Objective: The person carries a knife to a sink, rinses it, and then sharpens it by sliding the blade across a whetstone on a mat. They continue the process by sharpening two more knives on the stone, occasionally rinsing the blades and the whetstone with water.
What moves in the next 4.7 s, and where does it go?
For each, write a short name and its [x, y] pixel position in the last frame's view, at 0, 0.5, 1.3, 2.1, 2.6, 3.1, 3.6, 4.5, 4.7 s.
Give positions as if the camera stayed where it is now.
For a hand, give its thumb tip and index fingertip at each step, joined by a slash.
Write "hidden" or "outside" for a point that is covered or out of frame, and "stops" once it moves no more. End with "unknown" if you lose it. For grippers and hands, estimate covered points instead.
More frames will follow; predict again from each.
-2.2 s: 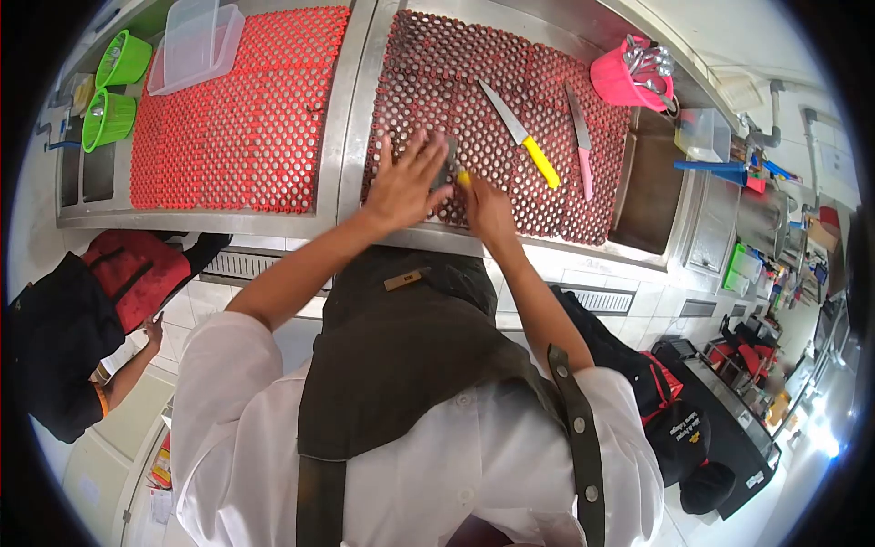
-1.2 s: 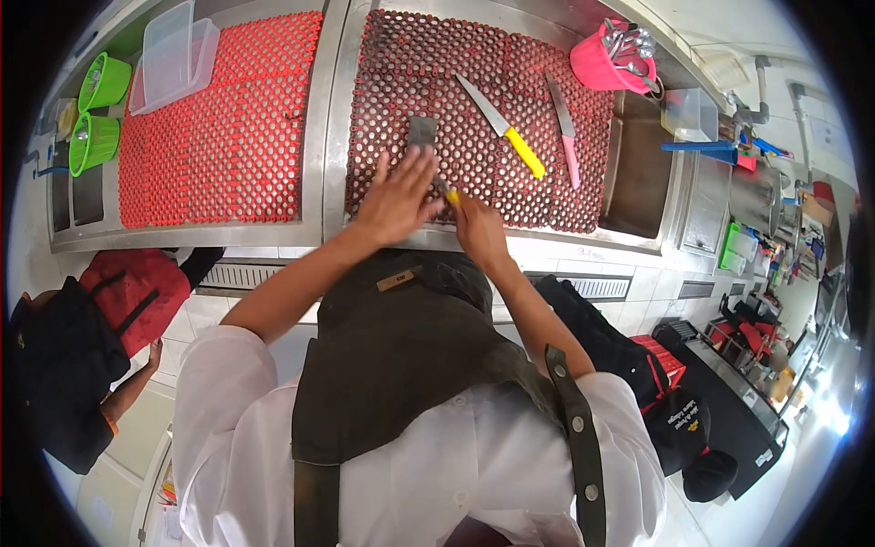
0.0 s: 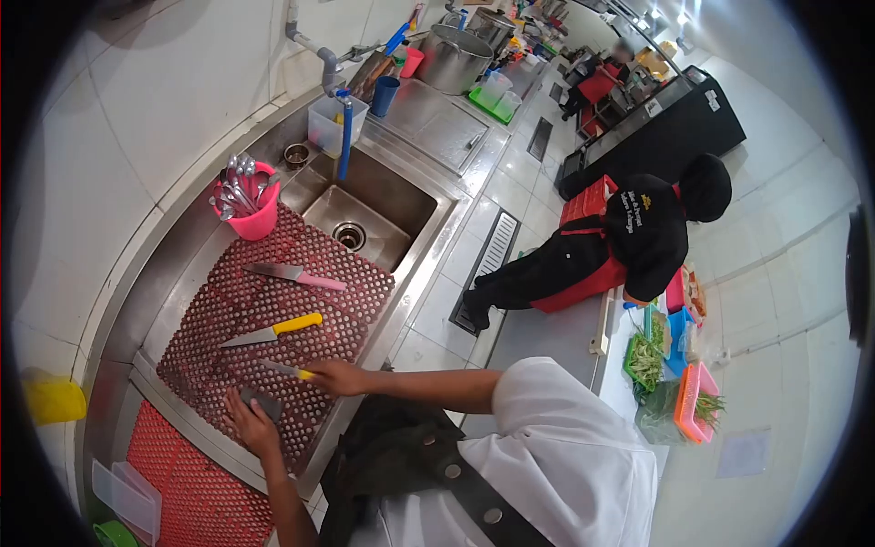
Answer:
small yellow-handled knife: [298, 372] [264, 391] [280, 394] [306, 394] [319, 396] [253, 395] [265, 398] [252, 398] [309, 415]
gray whetstone: [261, 403] [241, 426] stops
left hand: [250, 401]/[231, 390] [274, 420]/[250, 410] [283, 418]/[258, 404] [322, 421]/[293, 405] [342, 426]/[311, 409] [273, 411]/[243, 401] [279, 410]/[246, 401] [250, 412]/[230, 400] [305, 430]/[283, 418]
right hand: [311, 383]/[305, 378] [283, 381]/[263, 380] [298, 388]/[285, 383] [325, 391]/[308, 385] [331, 391]/[332, 386] [265, 394]/[270, 384] [275, 397]/[281, 390] [274, 396]/[255, 386] [326, 413]/[315, 404]

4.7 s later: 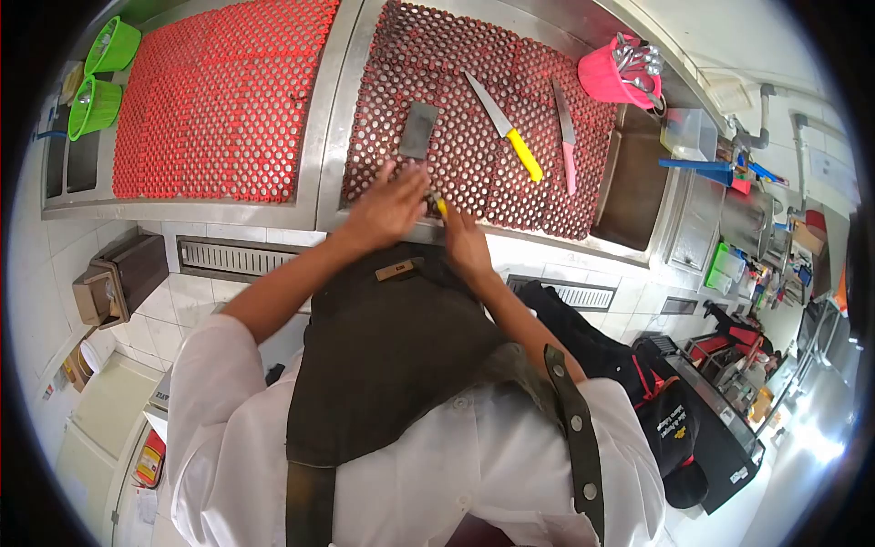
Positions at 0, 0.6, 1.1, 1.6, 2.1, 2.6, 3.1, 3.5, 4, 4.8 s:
small yellow-handled knife: [439, 202] [436, 116] [435, 185] [431, 161] [433, 113] [436, 149] [425, 188] [457, 168] [479, 197] [561, 188]
gray whetstone: [418, 130] [418, 130] [418, 130] [418, 130] [418, 130] [418, 130] [418, 130] [418, 130] [418, 130] [426, 110]
left hand: [422, 205]/[424, 174] [423, 125]/[422, 94] [422, 200]/[424, 164] [425, 177]/[419, 142] [433, 130]/[428, 96] [438, 166]/[433, 131] [413, 209]/[417, 174] [457, 115]/[478, 102] [550, 78]/[565, 101] [421, 120]/[406, 106]
right hand: [449, 221]/[451, 203] [442, 133]/[446, 119] [445, 198]/[441, 197] [443, 182]/[443, 162] [441, 134]/[441, 114] [442, 162]/[436, 156] [438, 200]/[423, 207] [467, 183]/[447, 201] [483, 224]/[492, 207] [566, 202]/[553, 193]

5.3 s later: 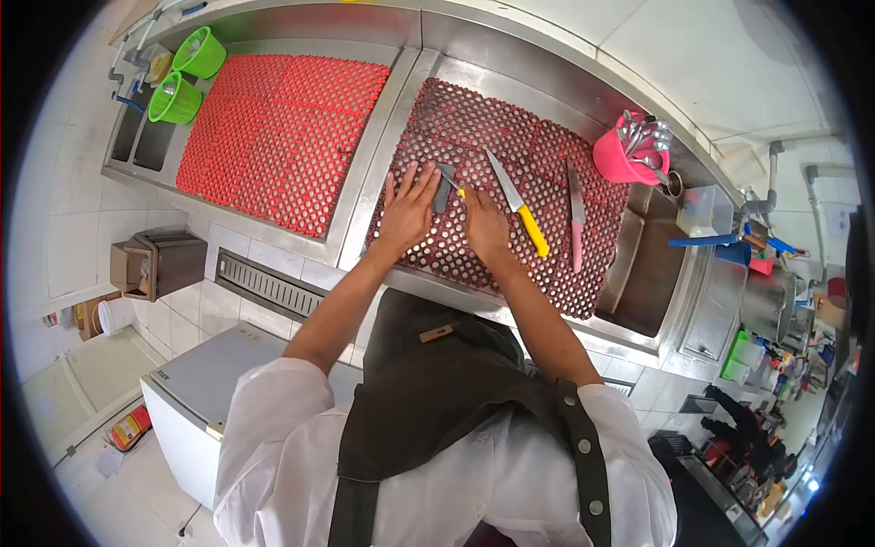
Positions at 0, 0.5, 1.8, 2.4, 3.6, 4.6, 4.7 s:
small yellow-handled knife: [459, 190] [456, 221] [464, 222] [453, 223] [449, 184] [457, 240] [455, 211]
gray whetstone: [440, 187] [440, 187] [429, 164] [424, 171] stops
left hand: [427, 204]/[436, 172] [425, 226]/[437, 200] [433, 208]/[431, 178] [437, 225]/[432, 190] [430, 184]/[433, 157] [442, 255]/[446, 220] [445, 225]/[446, 190]
right hand: [471, 208]/[469, 185] [469, 243]/[467, 218] [465, 234]/[470, 222] [459, 239]/[463, 226] [461, 212]/[460, 184] [466, 263]/[467, 236] [465, 236]/[465, 208]

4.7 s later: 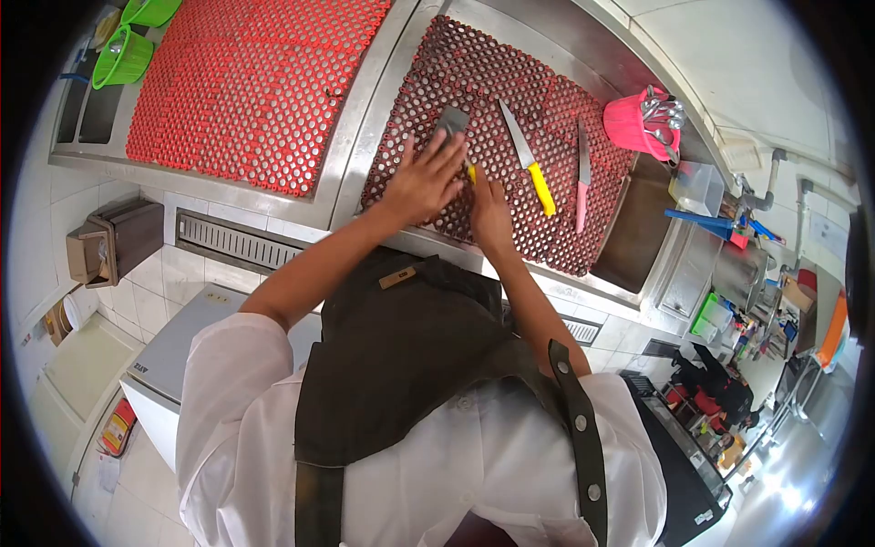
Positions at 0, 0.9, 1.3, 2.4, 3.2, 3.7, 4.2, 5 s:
small yellow-handled knife: [470, 168] [474, 170] [511, 194] [524, 208] stops
large yellow-handled knife: [529, 160] [529, 160] [529, 160] [529, 161] [442, 158] [468, 215] [470, 230] [457, 172]
gray whetstone: [448, 131] [448, 131] [448, 131] [468, 132] [441, 172] stops
left hand: [459, 184]/[462, 146] [460, 152]/[482, 135] [518, 159]/[528, 157] [479, 145]/[468, 94] [425, 177]/[421, 144] [450, 230]/[455, 193] [445, 238]/[457, 204] [435, 179]/[444, 150]
right hand: [478, 195]/[480, 165] [492, 193]/[463, 191] [527, 219]/[496, 212] [540, 199]/[546, 184] [454, 184]/[452, 163] [477, 239]/[481, 218] [473, 250]/[477, 233] [463, 198]/[469, 180]

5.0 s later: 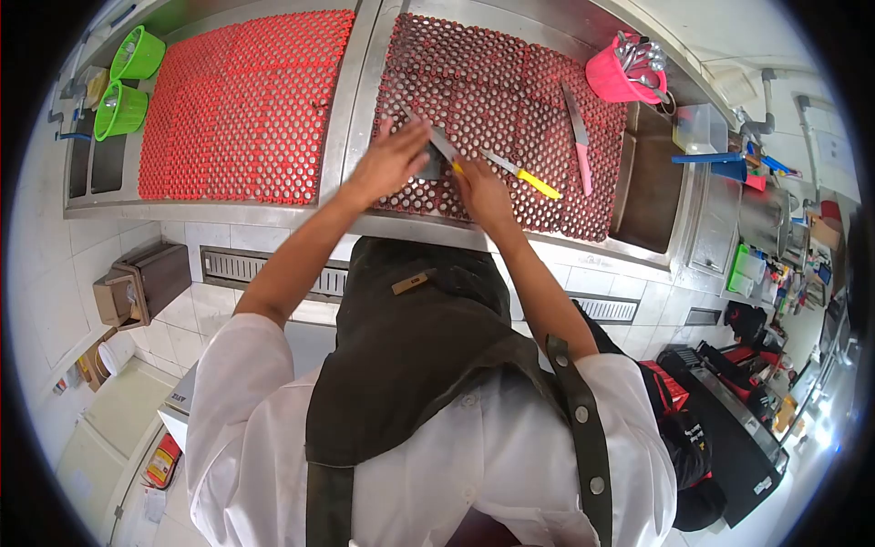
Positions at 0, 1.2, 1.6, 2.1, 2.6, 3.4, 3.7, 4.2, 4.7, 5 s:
large yellow-handled knife: [450, 155] [468, 216] [478, 218] [437, 139] [508, 197] [459, 160] [485, 201] [485, 210] [478, 204] [439, 150]
left hand: [427, 162]/[430, 133] [442, 231]/[445, 188] [449, 240]/[455, 202] [416, 153]/[419, 122] [468, 240]/[473, 199] [451, 197]/[443, 159] [456, 229]/[457, 190] [456, 229]/[456, 190] [457, 230]/[459, 193] [428, 168]/[424, 135]
right hand: [457, 175]/[460, 158] [472, 229]/[473, 212] [485, 239]/[486, 222] [442, 158]/[444, 141] [519, 217]/[516, 201] [471, 181]/[470, 166] [495, 218]/[494, 204] [497, 230]/[495, 215] [490, 223]/[488, 207] [450, 169]/[449, 154]

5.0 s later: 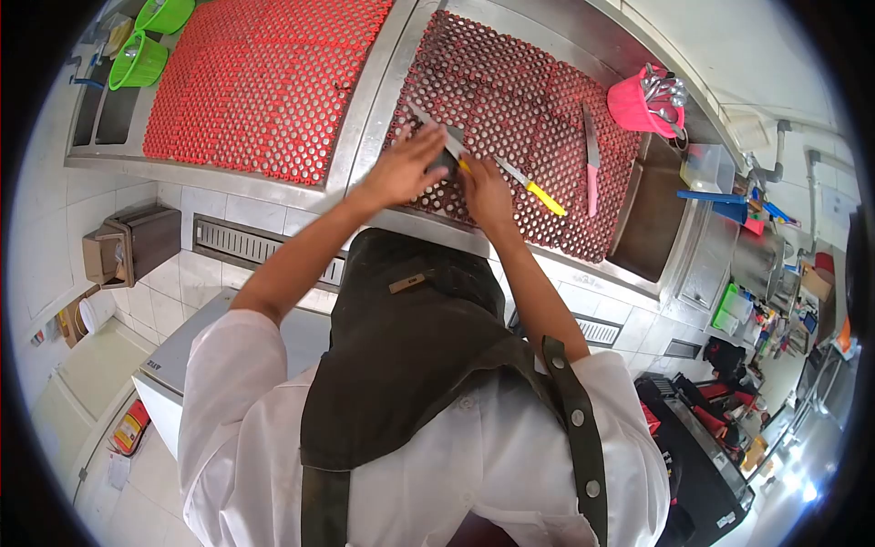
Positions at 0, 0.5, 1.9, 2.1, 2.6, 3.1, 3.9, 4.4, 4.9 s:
large yellow-handled knife: [457, 150] [467, 171] [489, 212] [460, 147] [480, 229] [455, 125] [460, 201] [466, 206] [459, 162]
left hand: [443, 168]/[444, 134] [451, 194]/[454, 157] [462, 227]/[474, 197] [440, 159]/[447, 131] [464, 250]/[482, 219] [447, 137]/[453, 103] [451, 198]/[457, 161] [460, 197]/[462, 160] [451, 142]/[450, 110]
right hand: [464, 171]/[465, 156] [474, 193]/[476, 178] [494, 231]/[495, 215] [466, 168]/[469, 154] [488, 244]/[492, 239] [461, 140]/[469, 142] [466, 210]/[473, 208] [471, 216]/[476, 213] [464, 176]/[472, 176]

